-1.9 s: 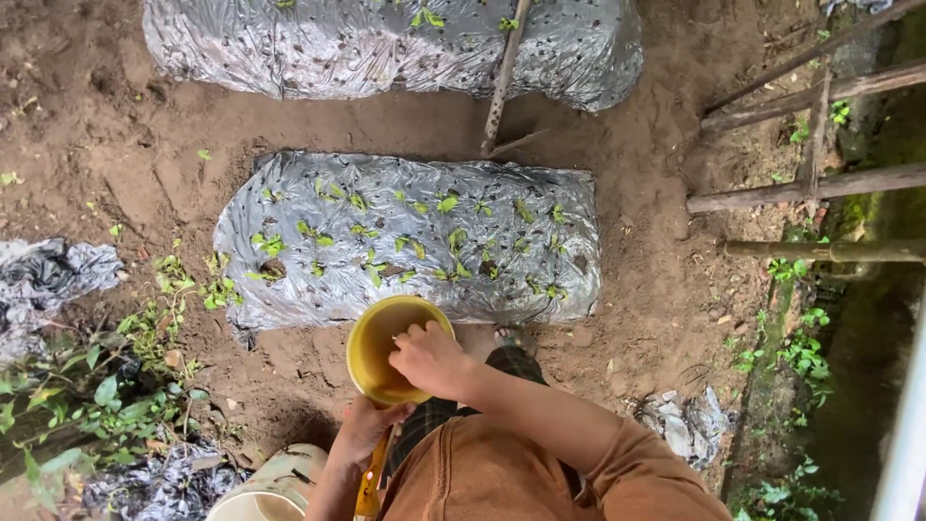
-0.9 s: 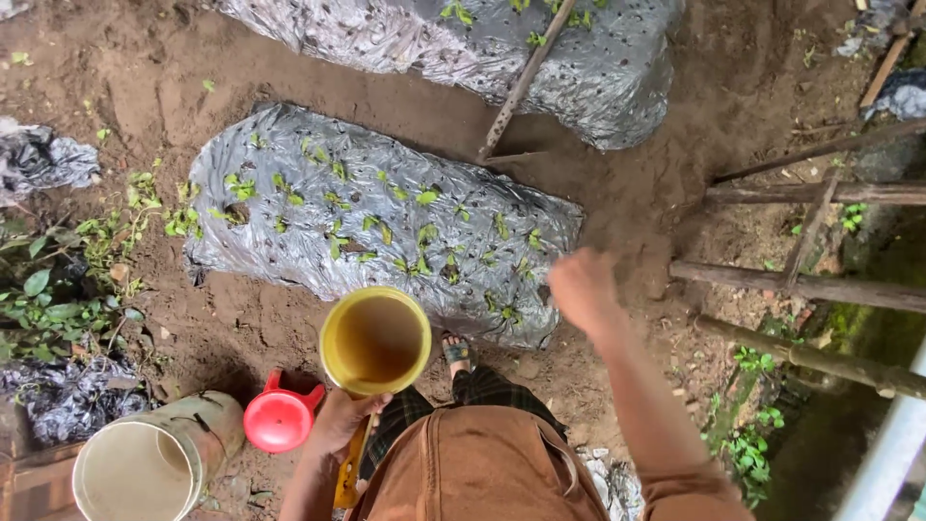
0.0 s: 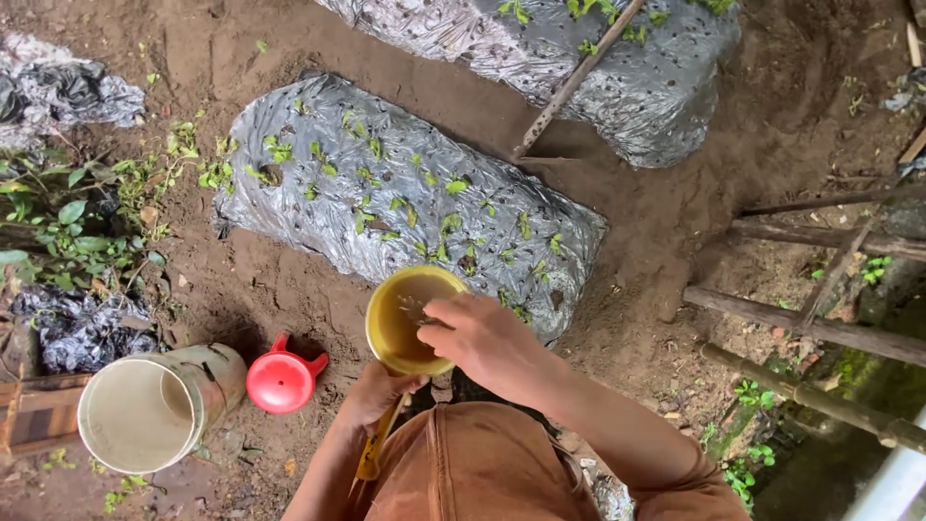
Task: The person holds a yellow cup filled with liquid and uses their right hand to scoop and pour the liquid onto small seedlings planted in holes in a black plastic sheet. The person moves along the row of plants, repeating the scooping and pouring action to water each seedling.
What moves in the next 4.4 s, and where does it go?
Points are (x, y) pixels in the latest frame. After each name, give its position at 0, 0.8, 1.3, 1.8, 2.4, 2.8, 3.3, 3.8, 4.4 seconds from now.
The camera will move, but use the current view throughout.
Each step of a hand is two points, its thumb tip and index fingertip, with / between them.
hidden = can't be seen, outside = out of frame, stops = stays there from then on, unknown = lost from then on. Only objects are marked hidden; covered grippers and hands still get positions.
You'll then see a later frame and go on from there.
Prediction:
yellow plastic dipper cup with handle: (417, 323) (394, 329) (432, 329) (431, 340) (470, 337) (465, 330) (439, 341) (467, 340) (442, 331)
left hand: (424, 382)/(426, 378) (400, 389)/(399, 385) (435, 392)/(429, 391) (435, 399)/(428, 402) (469, 397)/(457, 404) (465, 394)/(461, 388) (443, 399)/(438, 397) (468, 404)/(468, 391) (450, 393)/(446, 388)
right hand: (442, 350)/(428, 340) (489, 326)/(480, 317) (476, 363)/(471, 359) (700, 334)/(695, 341) (480, 354)/(475, 346) (526, 365)/(522, 354) (622, 337)/(618, 328) (499, 371)/(488, 351) (665, 320)/(646, 284)

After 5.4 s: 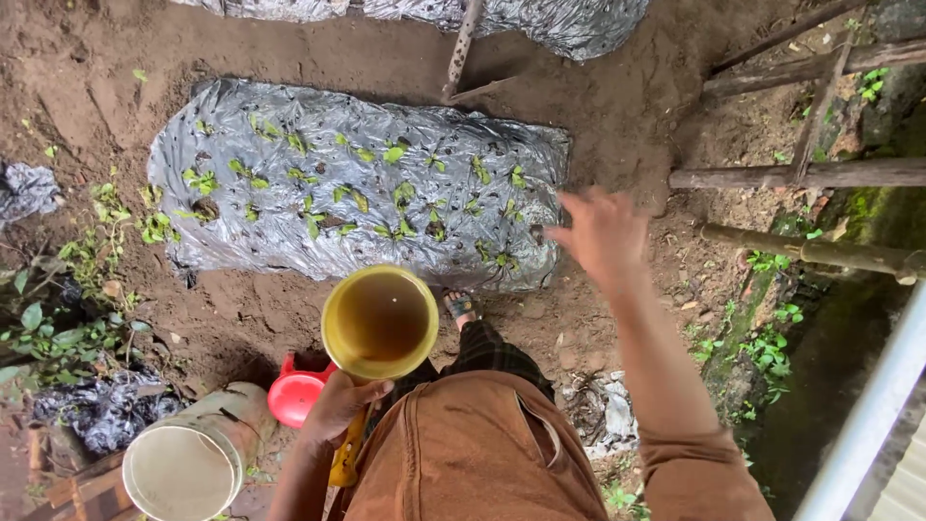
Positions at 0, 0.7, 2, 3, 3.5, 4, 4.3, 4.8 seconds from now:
yellow plastic dipper cup with handle: (379, 324) (334, 325) (277, 318) (278, 302) (274, 299) (276, 311) (298, 306) (304, 305)
left hand: (390, 388)/(388, 389) (332, 362)/(341, 372) (256, 357)/(280, 363) (257, 343)/(257, 370) (257, 341)/(258, 365) (264, 350)/(264, 379) (285, 351)/(281, 376) (289, 352)/(291, 374)
right hand: (537, 222)/(537, 194) (347, 303)/(358, 269) (234, 264)/(217, 274) (258, 308)/(254, 304) (383, 227)/(388, 247) (462, 247)/(474, 255) (281, 312)/(273, 308) (255, 317)/(238, 300)

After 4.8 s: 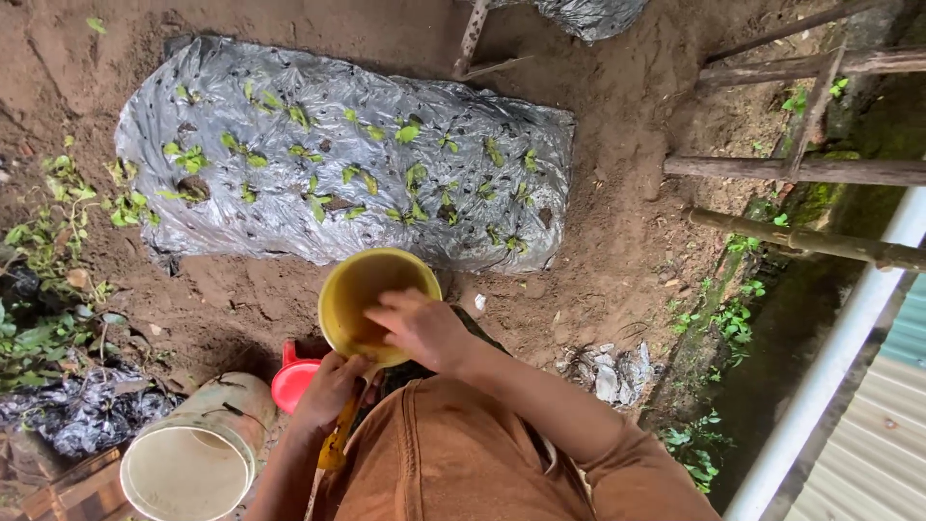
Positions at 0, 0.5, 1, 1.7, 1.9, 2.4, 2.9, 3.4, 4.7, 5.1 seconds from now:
yellow plastic dipper cup with handle: (379, 308) (371, 321) (368, 325) (304, 331) (251, 336) (117, 334) (49, 338) (46, 369) outside outside
left hand: (369, 358)/(375, 380) (361, 367)/(365, 389) (361, 375)/(368, 388) (300, 378)/(317, 398) (242, 385)/(251, 411) (107, 386)/(115, 415) (43, 393)/(69, 413) (56, 423)/(81, 437) outside outside
right hand: (378, 333)/(363, 318) (557, 285)/(557, 281) (373, 356)/(363, 342) (299, 402)/(310, 418) (269, 232)/(273, 235) (58, 357)/(39, 354) outside outside outside outside

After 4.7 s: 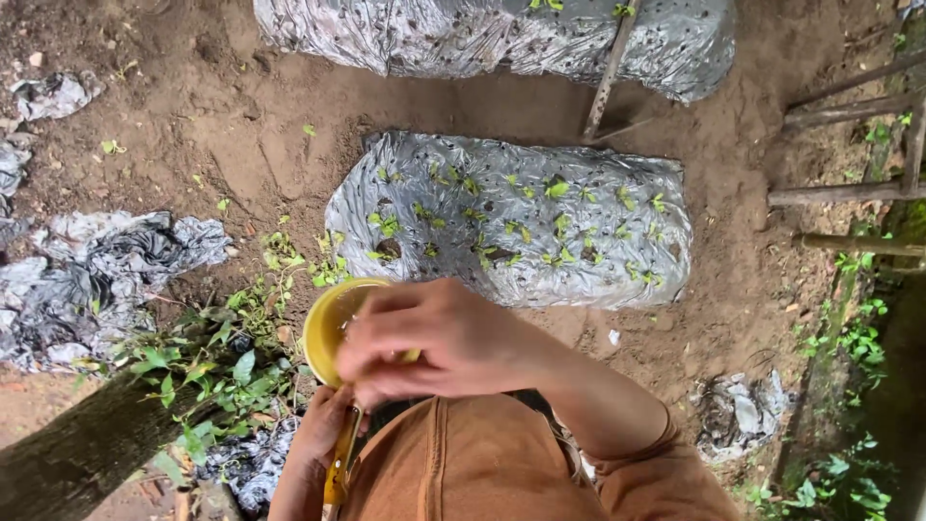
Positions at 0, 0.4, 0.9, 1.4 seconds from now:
yellow plastic dipper cup with handle: (359, 336) (308, 348) (339, 346) (357, 335)
left hand: (357, 382)/(367, 401) (307, 400)/(323, 412) (329, 394)/(344, 411) (349, 380)/(357, 396)
right hand: (371, 384)/(364, 370) (376, 312)/(379, 315) (346, 354)/(351, 358) (419, 363)/(416, 361)

